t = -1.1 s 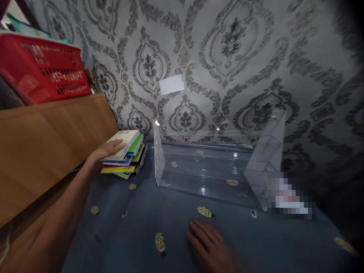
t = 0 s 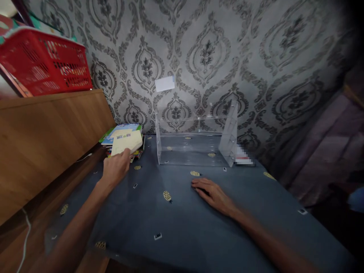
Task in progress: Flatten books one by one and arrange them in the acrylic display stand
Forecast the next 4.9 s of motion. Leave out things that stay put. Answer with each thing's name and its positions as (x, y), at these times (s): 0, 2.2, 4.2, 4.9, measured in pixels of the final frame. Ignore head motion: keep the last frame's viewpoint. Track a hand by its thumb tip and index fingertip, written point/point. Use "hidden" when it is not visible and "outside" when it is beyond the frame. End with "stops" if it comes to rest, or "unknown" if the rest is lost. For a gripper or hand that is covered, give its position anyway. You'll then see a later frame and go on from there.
cream and green paperback book: (127, 143) (167, 200) (166, 191) (186, 192)
left hand: (131, 156)/(127, 157) (159, 161)/(162, 156) (213, 230)/(220, 229) (163, 183)/(165, 179)
right hand: (197, 189)/(190, 186) (226, 170)/(230, 159) (172, 216)/(171, 212) (207, 218)/(191, 206)

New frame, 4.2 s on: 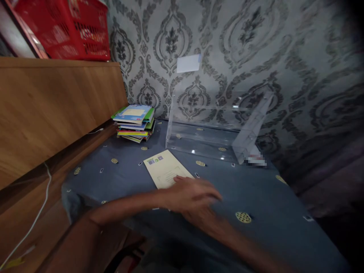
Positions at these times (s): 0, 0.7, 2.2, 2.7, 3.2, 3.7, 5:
cream and green paperback book: (169, 173) (187, 178) (189, 186) (205, 194) (214, 201) (218, 208) (222, 216)
left hand: (211, 211)/(218, 212) (167, 165)/(169, 162) (175, 189)/(187, 166) (188, 174)/(197, 175) (204, 176)/(211, 177) (206, 179)/(214, 177) (205, 182)/(211, 178)
right hand: (172, 194)/(172, 190) (205, 202)/(191, 189) (216, 171)/(213, 164) (244, 208)/(244, 197) (257, 234)/(253, 222) (211, 179)/(207, 167) (234, 178)/(227, 172)

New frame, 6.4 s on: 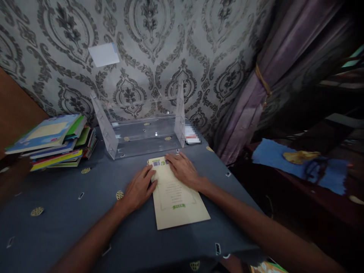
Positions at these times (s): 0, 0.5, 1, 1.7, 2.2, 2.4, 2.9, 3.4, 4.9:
cream and green paperback book: (176, 190) (176, 191) (175, 190) (173, 189) (175, 189) (176, 190) (175, 190) (176, 190) (167, 157)
left hand: (155, 180)/(156, 174) (158, 172)/(162, 164) (169, 165)/(171, 159) (168, 165)/(171, 159) (168, 166)/(171, 159) (168, 166)/(171, 159) (163, 164)/(166, 159) (155, 175)/(160, 167) (154, 165)/(155, 173)
right hand: (171, 163)/(164, 159) (178, 162)/(170, 157) (183, 171)/(175, 164) (200, 224)/(189, 217) (168, 260)/(154, 234) (195, 249)/(182, 222) (208, 229)/(196, 219) (181, 180)/(174, 172) unknown

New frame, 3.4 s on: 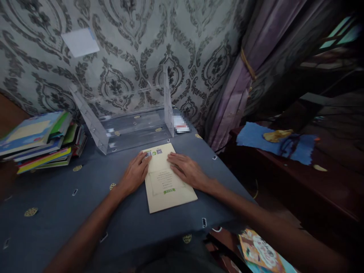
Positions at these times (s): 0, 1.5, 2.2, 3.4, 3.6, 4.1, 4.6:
cream and green paperback book: (168, 177) (156, 146) (163, 169) stops
left hand: (147, 165)/(151, 158) (143, 154)/(145, 163) (144, 160)/(145, 154) (139, 161)/(141, 151) (138, 161)/(138, 150) (138, 161)/(142, 155) (139, 161)/(144, 155)

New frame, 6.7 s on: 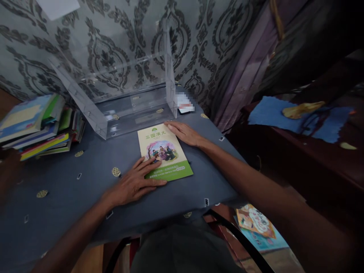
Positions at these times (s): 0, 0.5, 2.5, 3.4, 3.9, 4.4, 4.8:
cream and green paperback book: (163, 152) (154, 159) (152, 160) (149, 161) (149, 162) (150, 163) (147, 161)
left hand: (153, 185)/(167, 182) (130, 174)/(142, 168) (142, 146)/(145, 140) (142, 147)/(145, 141) (142, 147)/(145, 141) (140, 147)/(142, 144) (162, 195)/(157, 166)
right hand: (167, 126)/(161, 127) (173, 117)/(170, 126) (146, 197)/(137, 189) (136, 194)/(135, 196) (137, 193)/(136, 199) (158, 160)/(152, 156) (171, 153)/(165, 149)

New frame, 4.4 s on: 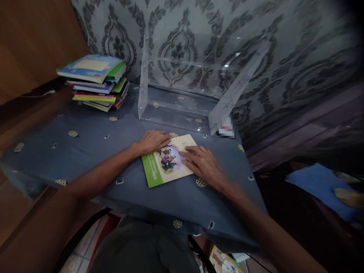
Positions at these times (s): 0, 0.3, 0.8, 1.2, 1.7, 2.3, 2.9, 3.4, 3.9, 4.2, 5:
cream and green paperback book: (171, 159) (172, 157) (177, 151) (177, 151) (178, 151) (178, 151) (180, 151) (197, 175) (197, 167) (194, 156) (194, 157)
left hand: (170, 141)/(171, 139) (173, 193)/(179, 165) (157, 151)/(170, 144) (166, 141)/(171, 137) (165, 141)/(171, 138) (165, 141)/(171, 138) (176, 137)/(179, 133) (186, 164)/(187, 156) (181, 149)/(184, 146) (180, 138)/(183, 135) (180, 138)/(185, 134)
right hand: (182, 161)/(177, 154) (199, 162)/(192, 156) (186, 185)/(180, 173) (191, 181)/(184, 171) (195, 177)/(186, 176) (197, 175)/(188, 175) (195, 178)/(191, 177) (215, 155)/(206, 151) (207, 151)/(205, 143) (206, 143)/(204, 136) (201, 142)/(205, 133)

